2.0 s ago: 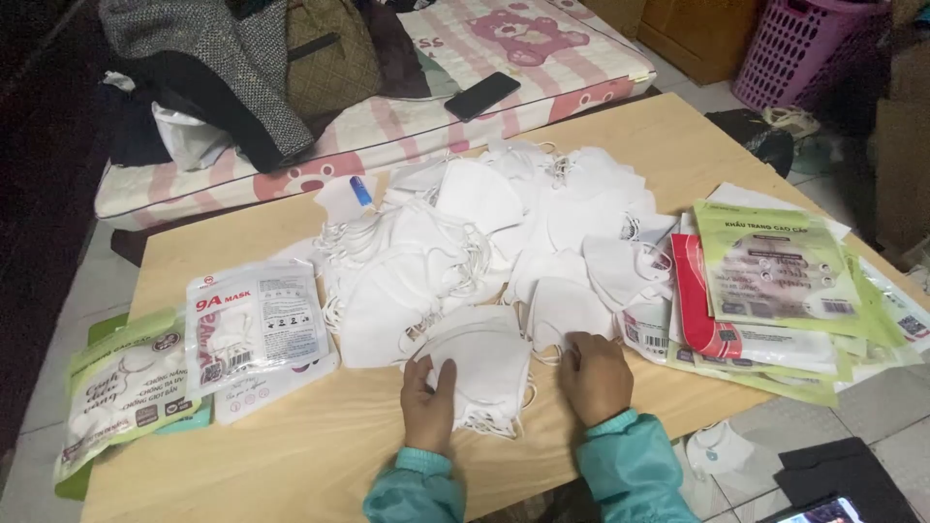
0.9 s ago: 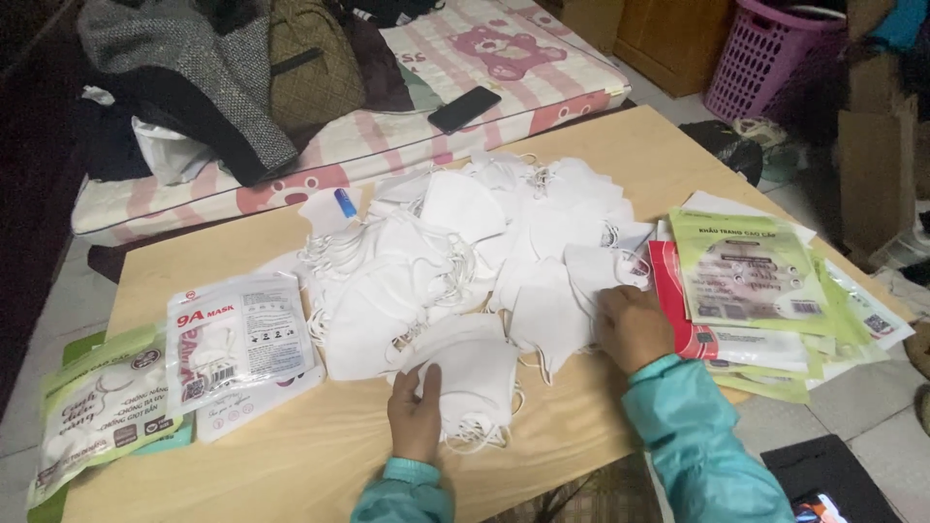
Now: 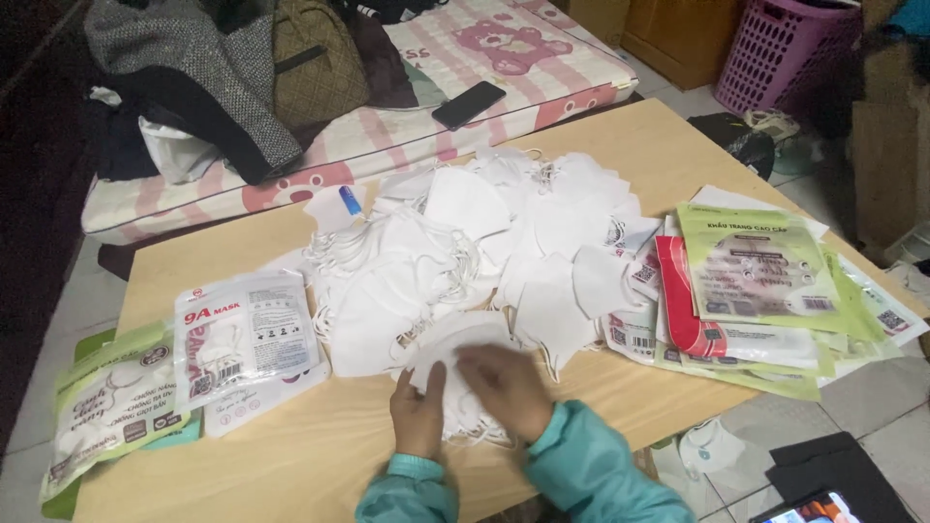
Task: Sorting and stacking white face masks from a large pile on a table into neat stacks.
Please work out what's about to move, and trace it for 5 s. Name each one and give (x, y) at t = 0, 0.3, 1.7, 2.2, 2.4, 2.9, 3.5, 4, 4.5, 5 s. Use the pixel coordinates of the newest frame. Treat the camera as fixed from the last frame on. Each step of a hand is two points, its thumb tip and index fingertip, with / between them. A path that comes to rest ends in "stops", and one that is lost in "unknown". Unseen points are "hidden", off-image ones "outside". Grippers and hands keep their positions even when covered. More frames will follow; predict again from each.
white face mask: (603, 280) (599, 275) (473, 361) (473, 360) (469, 359) hidden hidden hidden hidden hidden
white face mask: hidden hidden hidden (549, 311) (544, 310) (534, 301) (478, 366) (473, 365) hidden hidden
white face mask: hidden hidden hidden hidden hidden hidden (535, 289) (539, 295) (483, 388) (529, 360)
left hand: (438, 372)/(434, 365) (437, 369)/(432, 361) (446, 372)/(439, 377) (446, 371)/(441, 376) (445, 371)/(441, 375) (446, 373)/(432, 366) (445, 373)/(437, 369) (445, 376)/(406, 344) (438, 375)/(444, 368) (437, 371)/(439, 364)
right hand: (464, 369)/(455, 353) (580, 323)/(580, 293) (524, 317)/(533, 308) (558, 314)/(567, 307) (556, 315)/(568, 288) (555, 294)/(557, 283) (519, 303)/(523, 292) (558, 283)/(565, 267) (496, 354)/(489, 334) (544, 324)/(542, 313)

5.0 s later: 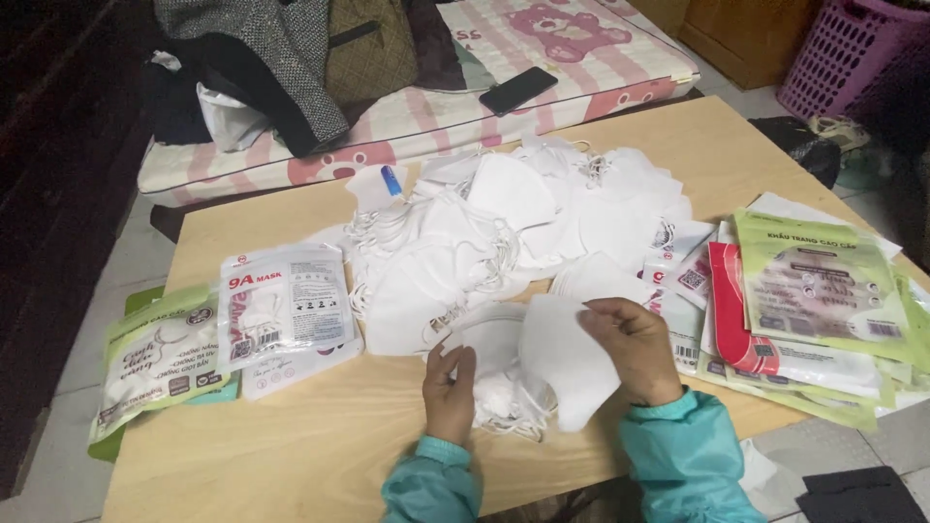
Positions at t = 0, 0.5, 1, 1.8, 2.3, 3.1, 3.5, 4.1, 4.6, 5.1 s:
stack of white face masks: (494, 372) (481, 356) (454, 354) (472, 371) (509, 386) (516, 387) (515, 408) (527, 399) (509, 393) (515, 394)
white face mask: (567, 356) (503, 346) hidden hidden hidden hidden hidden hidden hidden hidden
small bunch of white face masks: hidden hidden (537, 333) (598, 288) (615, 303) (613, 298) (613, 298) hidden hidden hidden
white face mask: hidden hidden hidden hidden (606, 315) (588, 342) (524, 403) (528, 399) hidden hidden
white face mask: hidden hidden hidden hidden hidden hidden (594, 312) (592, 313) (515, 381) (510, 390)
white face mask: hidden hidden hidden hidden hidden hidden hidden hidden (605, 296) (578, 300)
left hand: (469, 357)/(471, 350) (444, 356)/(449, 359) (406, 373)/(414, 370) (438, 375)/(440, 371) (484, 391)/(485, 369) (485, 379)/(492, 370) (491, 392)/(489, 384) (495, 391)/(481, 354) (455, 372)/(481, 364) (495, 388)/(457, 347)
right hand: (586, 321)/(585, 310) (497, 369)/(516, 322) (519, 369)/(559, 311) (591, 305)/(644, 272) (623, 332)/(650, 312) (620, 361)/(626, 350) (548, 390)/(549, 376) (617, 322)/(643, 299) (573, 374)/(572, 369) (601, 317)/(634, 281)

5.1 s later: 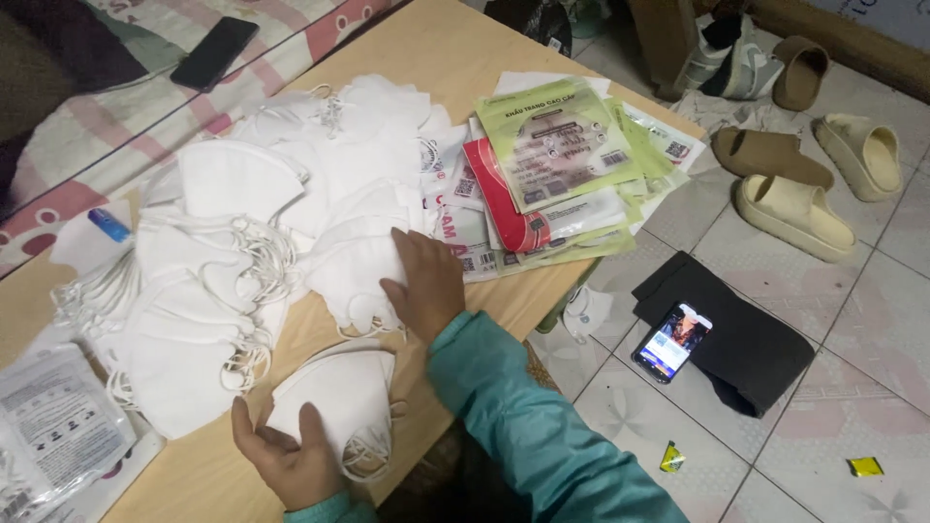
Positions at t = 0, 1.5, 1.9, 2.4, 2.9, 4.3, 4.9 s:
stack of white face masks: (334, 407) (332, 408) (337, 402) (337, 420) (344, 424) (352, 431) (349, 432)
white face mask: (356, 276) (328, 397) (334, 394) hidden hidden hidden hidden
white face mask: hidden (352, 276) (334, 284) (329, 408) (342, 415) hidden hidden
white face mask: hidden hidden hidden (369, 282) (359, 295) (351, 419) (345, 428)
left hand: (308, 414)/(239, 402) (308, 415)/(216, 415) (310, 412)/(303, 398) (302, 415)/(302, 402) (317, 426)/(294, 406) (276, 446)/(303, 416) (308, 437)/(284, 410)
right hand: (386, 282)/(397, 232) (369, 272)/(371, 232) (358, 280)/(355, 269) (336, 390)/(327, 372) (378, 278)/(377, 237) (376, 387)/(374, 372) (394, 324)/(401, 276)

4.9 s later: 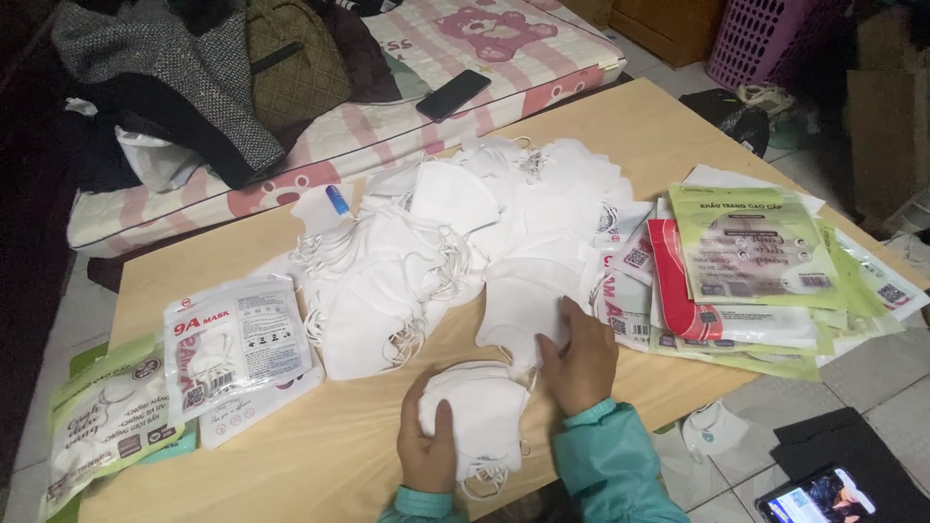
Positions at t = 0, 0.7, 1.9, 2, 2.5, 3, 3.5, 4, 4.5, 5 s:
stack of white face masks: (477, 418) (477, 418) (476, 420) (473, 432) (481, 437) (478, 441) (468, 415) stops
white face mask: (520, 320) (477, 412) (476, 411) hidden hidden hidden hidden hidden hidden hidden
white face mask: hidden (536, 311) (542, 351) (528, 395) (482, 418) (476, 422) (467, 403) (464, 401) hidden hidden
white face mask: hidden hidden hidden (532, 300) (532, 300) (532, 300) (526, 299) (524, 300) (471, 406) (472, 403)
left hand: (444, 408)/(433, 377) (450, 406)/(445, 389) (438, 401)/(448, 388) (430, 400)/(444, 388) (427, 405)/(442, 393) (420, 407)/(430, 394) (429, 402)/(420, 384) (432, 405)/(437, 388) stops
right hand: (542, 342)/(563, 303) (506, 394)/(511, 371) (579, 385)/(566, 356) (570, 395)/(552, 369) (530, 396)/(529, 367) (518, 402)/(515, 382) (546, 311)/(562, 276) (551, 313)/(555, 297) (511, 372)/(520, 335) (543, 312)/(556, 291)

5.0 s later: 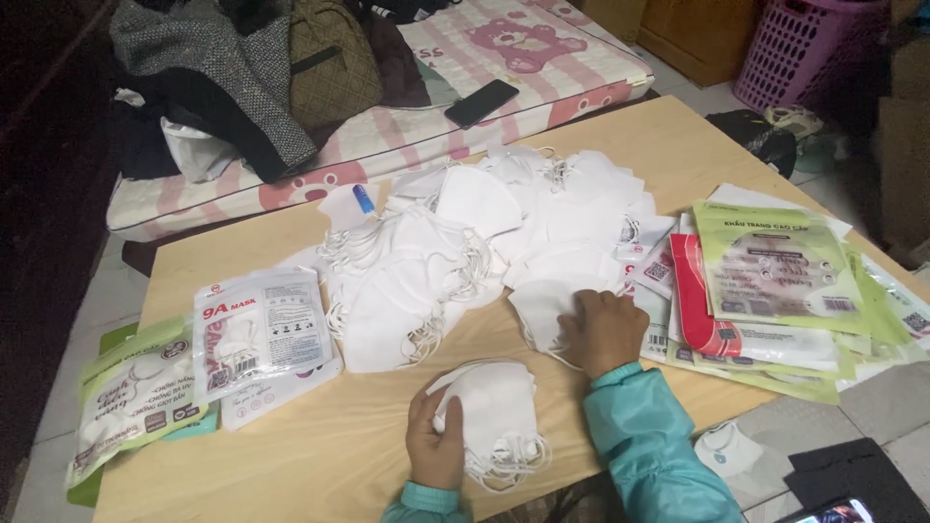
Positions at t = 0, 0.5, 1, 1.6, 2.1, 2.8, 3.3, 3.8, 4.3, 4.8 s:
white face mask: (549, 312) (500, 387) (490, 412) (498, 412) hidden hidden hidden hidden hidden hidden
white face mask: hidden (562, 306) (562, 306) (554, 311) (516, 401) (500, 419) (499, 419) (499, 421) (498, 423) hidden
white face mask: hidden hidden hidden hidden (569, 292) (560, 296) (556, 296) (555, 300) (554, 305) (481, 430)
left hand: (457, 405)/(455, 387) (455, 401)/(461, 393) (461, 406)/(463, 390) (465, 409)/(464, 394) (451, 403)/(463, 393) (464, 410)/(468, 398) (464, 409)/(467, 399) (464, 408)/(468, 397) (463, 411)/(467, 401) (424, 411)/(441, 381)
right hand: (565, 321)/(579, 301) (539, 374)/(536, 347) (510, 420)/(505, 393) (585, 309)/(591, 288) (556, 359)/(557, 348) (569, 323)/(567, 305) (572, 314)/(583, 277) (575, 311)/(579, 281) (581, 321)/(577, 302) (511, 429)/(501, 414)

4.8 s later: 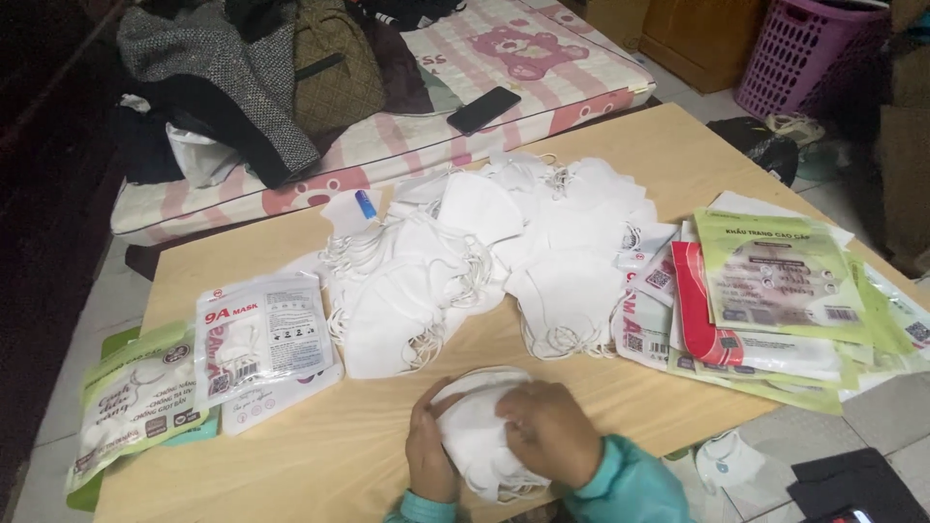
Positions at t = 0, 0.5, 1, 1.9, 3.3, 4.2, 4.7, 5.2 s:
white face mask: (482, 431) (484, 403) (487, 404) (484, 405) hidden hidden hidden hidden
white face mask: (570, 298) (570, 293) (568, 298) (566, 297) (498, 415) (496, 415) (497, 415) hidden
white face mask: hidden hidden hidden hidden (560, 300) (553, 296) (556, 300) (487, 406)
left hand: (426, 413)/(443, 383) (459, 410)/(455, 391) (464, 414)/(456, 386) (465, 415)/(468, 400) stops
right hand: (512, 431)/(502, 416) (549, 345)/(551, 311) (558, 332)/(553, 324) (558, 323)/(556, 309) (548, 338)/(546, 317) (547, 333)/(545, 304) (552, 340)/(551, 308) (483, 444)/(484, 441)

